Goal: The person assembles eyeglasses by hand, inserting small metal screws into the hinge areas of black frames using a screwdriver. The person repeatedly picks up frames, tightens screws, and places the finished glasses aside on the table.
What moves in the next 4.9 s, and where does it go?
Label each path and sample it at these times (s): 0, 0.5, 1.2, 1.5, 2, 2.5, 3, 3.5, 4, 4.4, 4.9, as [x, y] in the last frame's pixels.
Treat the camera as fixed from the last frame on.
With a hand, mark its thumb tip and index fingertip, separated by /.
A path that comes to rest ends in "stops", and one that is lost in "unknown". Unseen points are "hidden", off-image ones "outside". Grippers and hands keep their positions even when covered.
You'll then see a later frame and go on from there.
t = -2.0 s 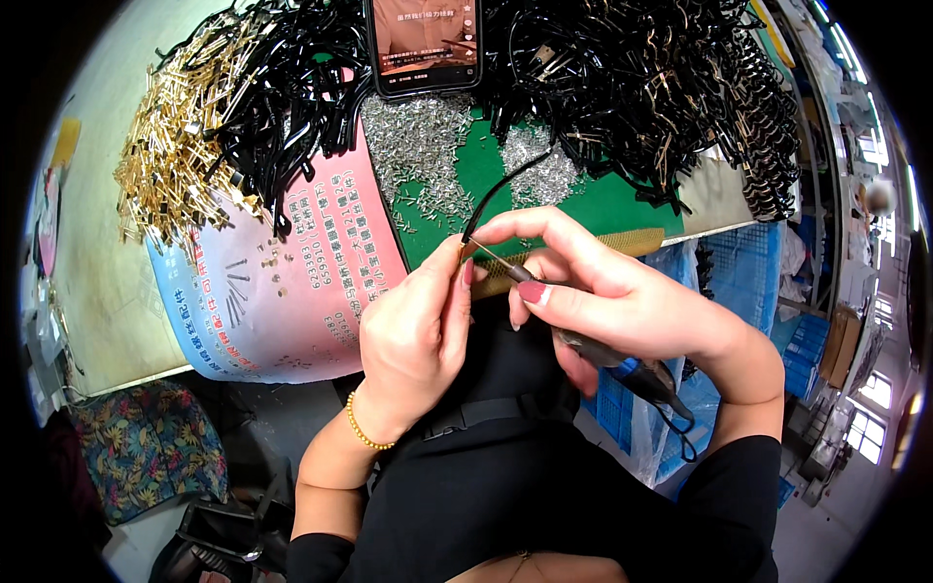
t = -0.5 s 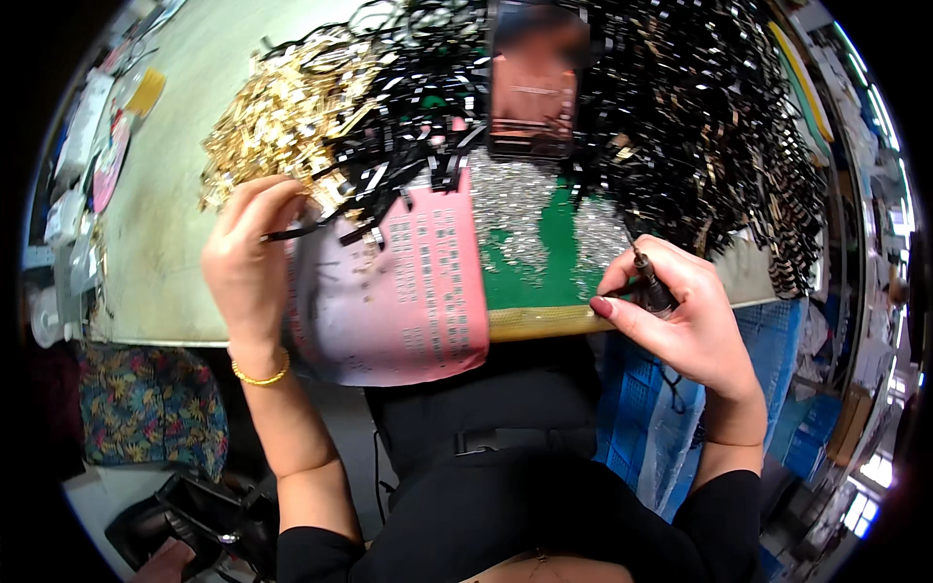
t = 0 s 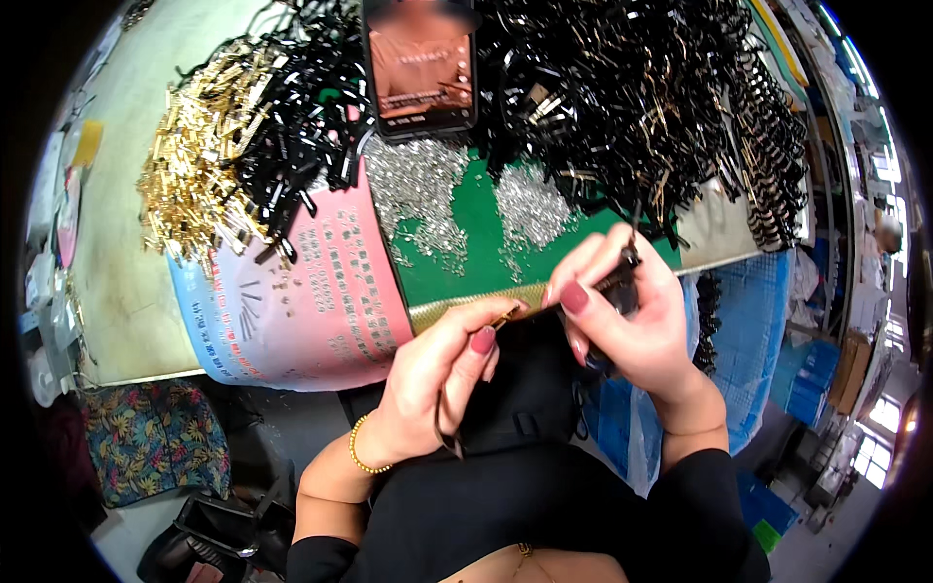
black electric screwdriver: [618, 299] [594, 296] [576, 282] [577, 288] [573, 289] [575, 290] [585, 326] [596, 374] [595, 368] [552, 318] [674, 13]
black and gold temple arm: [443, 430] [451, 423] [452, 379] [465, 342] [436, 384] [462, 332] [441, 322] [491, 317] [512, 327] [508, 326] [216, 280]
black and gold temple arm: [528, 309] [528, 315] [482, 242] [484, 213] [439, 251] [471, 222] [453, 227] [480, 221] [491, 225] [488, 263] [192, 221]
left hand: [487, 336]/[506, 300] [483, 351]/[503, 308] [472, 307]/[480, 287] [472, 279]/[483, 260] [450, 313]/[452, 284] [476, 288]/[481, 261] [459, 296]/[465, 269] [468, 296]/[473, 261] [472, 296]/[474, 256] [453, 293]/[459, 257] [250, 262]/[254, 226]
right hand: [557, 293]/[570, 280] [537, 291]/[539, 269] [583, 297]/[567, 266] [585, 300]/[554, 265] [583, 299]/[552, 264] [582, 295]/[551, 262] [577, 293]/[540, 253] [532, 313]/[496, 270] [540, 317]/[505, 264] [532, 340]/[527, 283] [659, 32]/[689, 23]

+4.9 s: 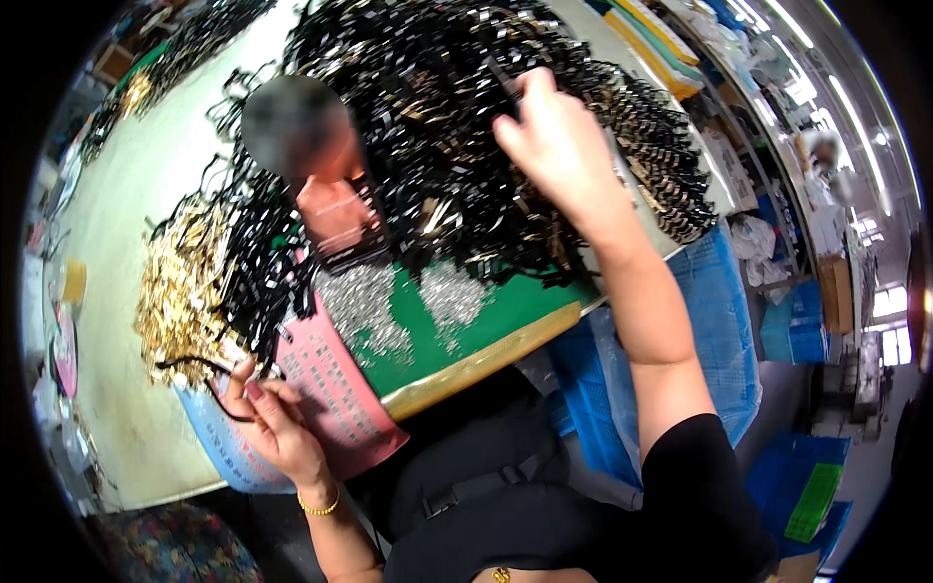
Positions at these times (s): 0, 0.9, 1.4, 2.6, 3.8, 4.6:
black electric screwdriver: [513, 90] [474, 359] [482, 345] [428, 379] hidden [421, 371]
black and gold temple arm: [223, 405] [341, 371] [403, 373] [332, 345] hidden [349, 351]
black and gold temple arm: [194, 360] [302, 311] [384, 326] [272, 354] hidden [305, 370]
black eyeglass frame: hidden [370, 436] [343, 411] [371, 457] [378, 450] [385, 450]
left hand: [247, 388]/[243, 359] [322, 381]/[322, 355] [366, 392]/[373, 361] [326, 381]/[327, 361] [327, 382]/[331, 364] [335, 382]/[334, 383]
right hand: [505, 115]/[529, 92] [480, 367]/[440, 349] [484, 366]/[432, 346] [441, 397]/[374, 394] [431, 396]/[374, 385] [431, 397]/[371, 384]

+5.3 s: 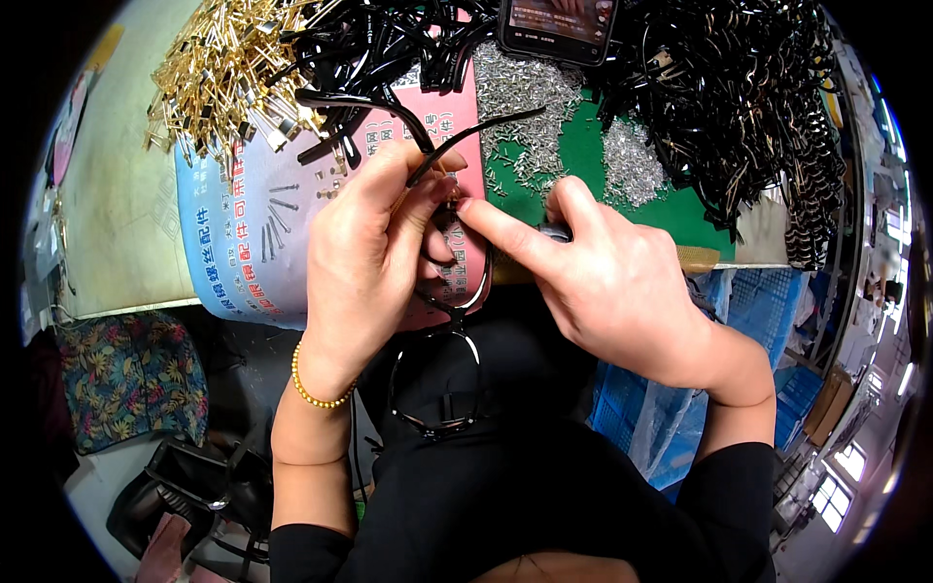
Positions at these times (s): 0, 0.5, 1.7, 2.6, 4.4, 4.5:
black electric screwdriver: [557, 233] [687, 243] [636, 242] hidden [657, 251] [657, 251]
black and gold temple arm: [464, 134] [483, 142] [244, 269] [354, 359] [352, 363] [351, 352]
black and gold temple arm: [391, 106] [423, 112] [304, 31] [276, 28] [284, 11] [284, 14]
black eyeglass frame: [449, 321] [449, 320] [410, 202] [408, 150] stops
left hand: [436, 188]/[448, 165] [436, 196]/[453, 177] [296, 256]/[299, 244] [419, 286]/[402, 287] [400, 281]/[394, 270] [400, 279]/[393, 267]
right hand: [551, 259]/[477, 206] [513, 237]/[501, 180] [624, 265]/[580, 203] [542, 286]/[459, 241] [492, 267]/[463, 227] [492, 267]/[464, 227]

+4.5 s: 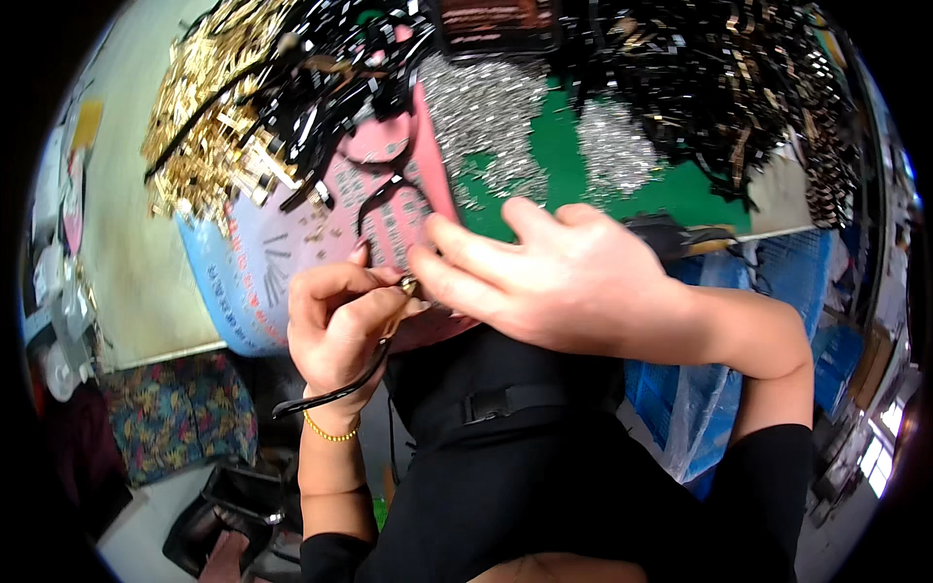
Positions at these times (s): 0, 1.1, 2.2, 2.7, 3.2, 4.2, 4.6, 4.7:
black electric screwdriver: [656, 238] [791, 198] [731, 241] [714, 260] [717, 278] [647, 247] [643, 247] [653, 273]
black eyeglass frame: [391, 172] [151, 327] stops
black and gold temple arm: hidden [751, 181] [728, 215] [667, 258] [666, 274] [571, 172] [520, 164] [529, 167]
left hand: [403, 301]/[389, 295] [226, 175]/[223, 193] [143, 178]/[159, 163] [580, 302]/[593, 276] [578, 310]/[589, 288] [551, 254]/[551, 212] [513, 249]/[523, 227] [515, 248]/[525, 227]
right hand: [484, 280]/[448, 247] [751, 174]/[756, 174] [697, 207]/[708, 207] [654, 258]/[679, 247] [657, 278]/[674, 264] [648, 251]/[612, 212] [639, 252]/[600, 205] [622, 270]/[581, 203]

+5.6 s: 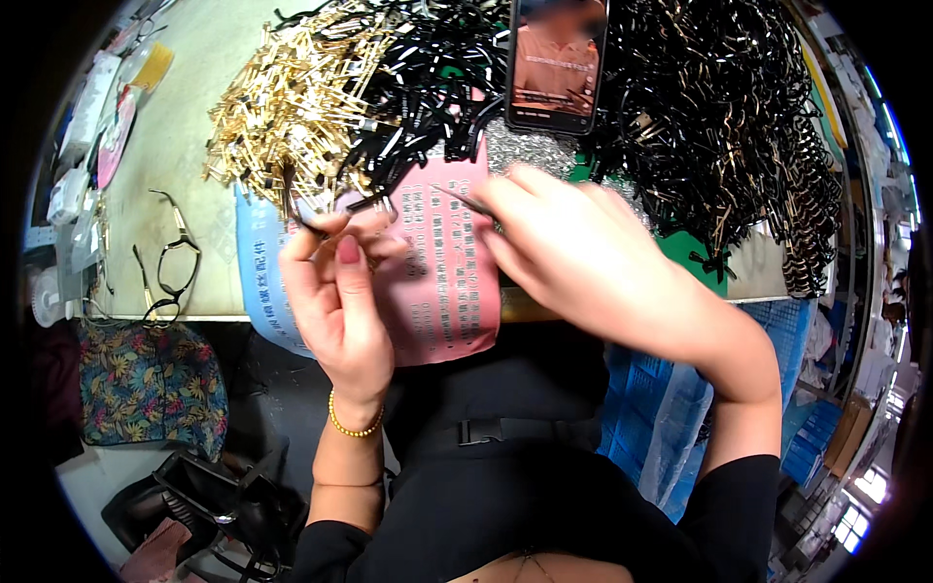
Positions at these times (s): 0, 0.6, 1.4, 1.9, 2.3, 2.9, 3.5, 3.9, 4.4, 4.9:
black electric screwdriver: [499, 222] [573, 265] [681, 303] [668, 307] [663, 304] [643, 305] [641, 306] [646, 323] [654, 378] [719, 190]
black and gold temple arm: [296, 216] [290, 239] [501, 350] [486, 337] [473, 325] [456, 310] [471, 289] [457, 276] [516, 330] [315, 293]
black and gold temple arm: hidden [490, 237] [610, 312] [593, 326] [604, 314] [511, 242] [532, 230] [537, 216] [549, 229] [313, 186]
left hand: [347, 248]/[341, 216] [304, 220]/[296, 220] [576, 344]/[592, 304] [557, 360]/[586, 322] [569, 351]/[595, 303] [519, 295]/[528, 280] [534, 294]/[544, 276] [531, 282]/[540, 270] [521, 296]/[533, 261] [372, 241]/[382, 215]
right hand: [497, 237]/[492, 202] [532, 277]/[513, 242] [635, 298]/[643, 288] [611, 322]/[626, 307] [620, 318]/[630, 283] [643, 315]/[621, 275] [648, 313]/[622, 274] [619, 321]/[592, 269] [599, 317]/[565, 276] [721, 215]/[725, 198]

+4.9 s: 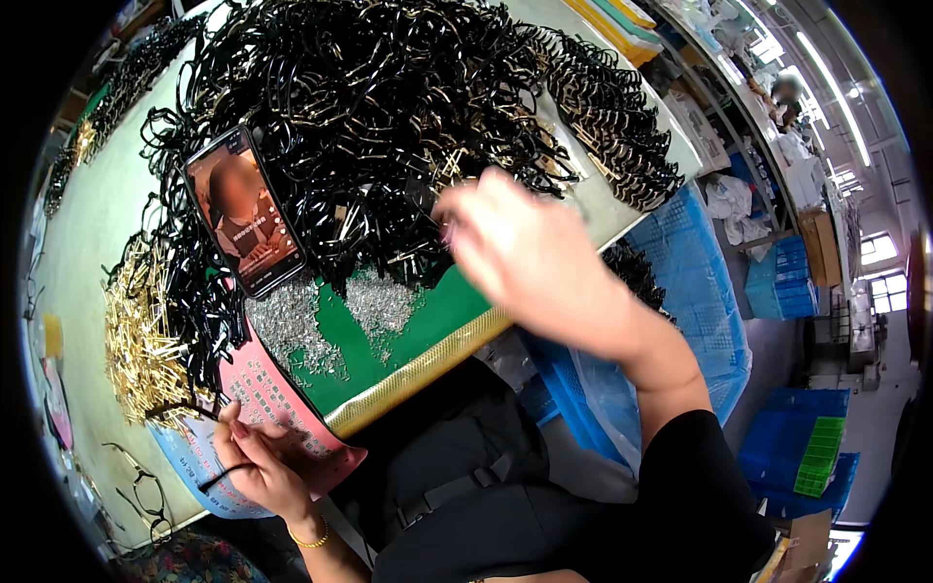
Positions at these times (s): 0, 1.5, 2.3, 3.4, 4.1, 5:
black electric screwdriver: [445, 216] [419, 359] [402, 378] [410, 378] [369, 387] [408, 395]
black and gold temple arm: [223, 475] [261, 462] [238, 392] [267, 409] [257, 388] [195, 372]
black and gold temple arm: [182, 408] [240, 371] [241, 376] [249, 430] [252, 373] [169, 332]
black eyeglass frame: hidden [312, 430] [334, 470] [336, 470] [335, 468] [267, 405]
left hand: [235, 424]/[234, 401] [279, 403]/[282, 386] [276, 401]/[276, 386] [290, 408]/[294, 399] [290, 400]/[281, 387] [179, 378]/[158, 347]
right hand: [461, 237]/[457, 217] [427, 376]/[373, 359] [415, 400]/[340, 392] [390, 410]/[328, 406] [372, 404]/[316, 400] [402, 394]/[355, 362]

